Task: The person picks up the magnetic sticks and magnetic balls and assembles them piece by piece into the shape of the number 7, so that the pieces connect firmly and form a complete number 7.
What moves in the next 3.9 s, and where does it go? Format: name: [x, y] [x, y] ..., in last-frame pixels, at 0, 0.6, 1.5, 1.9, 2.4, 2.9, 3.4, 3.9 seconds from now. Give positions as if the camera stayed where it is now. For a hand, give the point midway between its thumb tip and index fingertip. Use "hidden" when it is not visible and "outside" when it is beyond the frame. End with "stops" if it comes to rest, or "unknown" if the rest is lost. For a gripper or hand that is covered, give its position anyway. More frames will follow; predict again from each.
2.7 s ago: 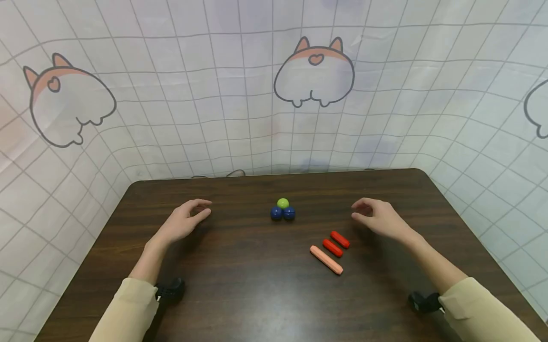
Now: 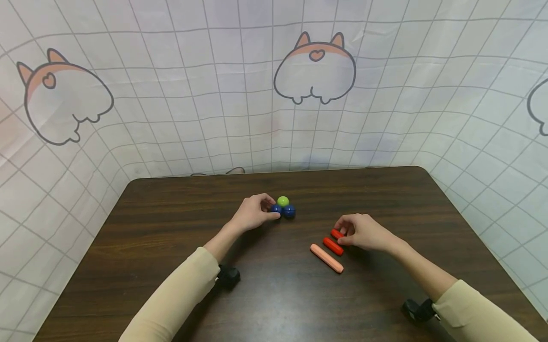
dark blue magnetic ball: [277, 211] [274, 211] [264, 217] [263, 219] [262, 218] [262, 219] [264, 221] [266, 223]
short red magnetic stick: [339, 236] [340, 236] [338, 232] [335, 229] [329, 226] [317, 226] [305, 226] [298, 227]
left hand: [276, 209] [275, 209] [267, 214] [266, 215] [265, 214] [265, 216] [266, 217] [268, 219]
right hand: [333, 234] [336, 235] [334, 231] [332, 226] [326, 225] [315, 225] [304, 225] [297, 225]

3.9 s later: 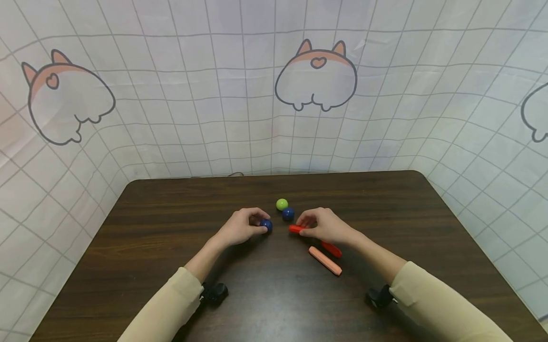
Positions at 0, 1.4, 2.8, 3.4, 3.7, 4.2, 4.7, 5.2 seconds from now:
short red magnetic stick: [297, 230] [287, 229] [286, 228] [282, 228] [283, 228] [281, 227] [278, 226] [277, 224]
right hand: [297, 228] [289, 228] [293, 216] [288, 206] [287, 209] [290, 213] [289, 215] [290, 218]

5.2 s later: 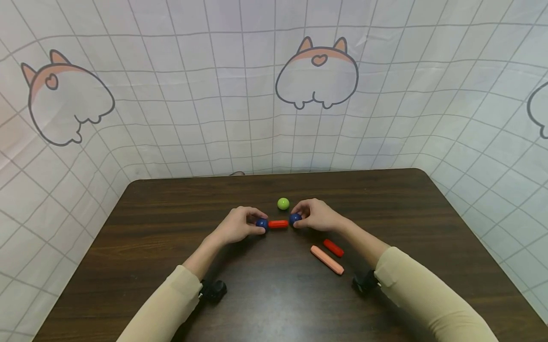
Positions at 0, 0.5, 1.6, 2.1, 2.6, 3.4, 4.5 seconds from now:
dark blue magnetic ball: [262, 225] [262, 222] [265, 220] [267, 218] [269, 215] stops
left hand: [266, 222] [267, 219] [269, 217] [271, 215] [278, 214] stops
right hand: [292, 218] [294, 218] [294, 217] [296, 215] [297, 214] [303, 215] [326, 236]

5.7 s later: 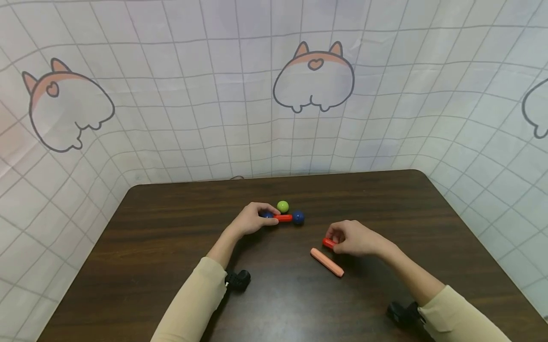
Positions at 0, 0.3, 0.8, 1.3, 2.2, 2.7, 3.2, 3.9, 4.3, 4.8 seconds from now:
short red magnetic stick: [330, 244] [329, 238] [316, 232] [308, 235] [288, 243] [279, 247] stops
right hand: [328, 241] [326, 236] [313, 229] [305, 232] [286, 240] [279, 244] [283, 243] [305, 240] [313, 243] [317, 249]

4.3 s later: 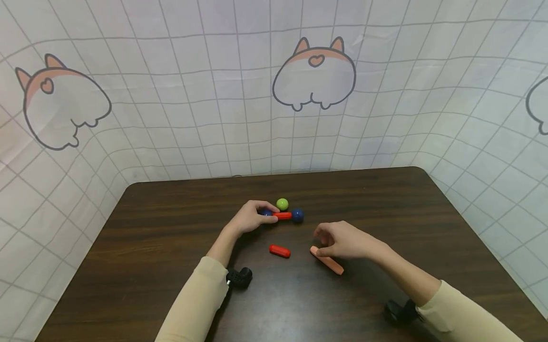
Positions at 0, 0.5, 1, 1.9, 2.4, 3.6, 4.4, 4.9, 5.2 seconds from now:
long peach magnetic stick: [327, 260] [327, 260] [326, 261] [318, 247] [313, 237] [301, 233] [295, 233] stops
right hand: [313, 242] [317, 248] [317, 255] [310, 241] [306, 231] [298, 224] stops

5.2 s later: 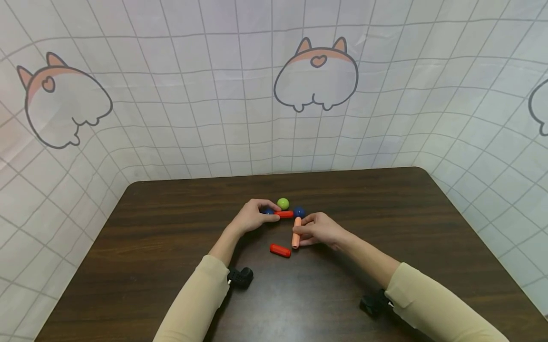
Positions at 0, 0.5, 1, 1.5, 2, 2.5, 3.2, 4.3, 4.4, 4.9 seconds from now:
short red magnetic stick: [281, 251] [281, 251] [281, 251] [281, 251] [281, 251] [281, 251] [282, 253] [288, 256] [289, 255] [288, 260]
left hand: [279, 212] [279, 212] [277, 206] [268, 204] [279, 232] [282, 243] [284, 251] [288, 252] stops

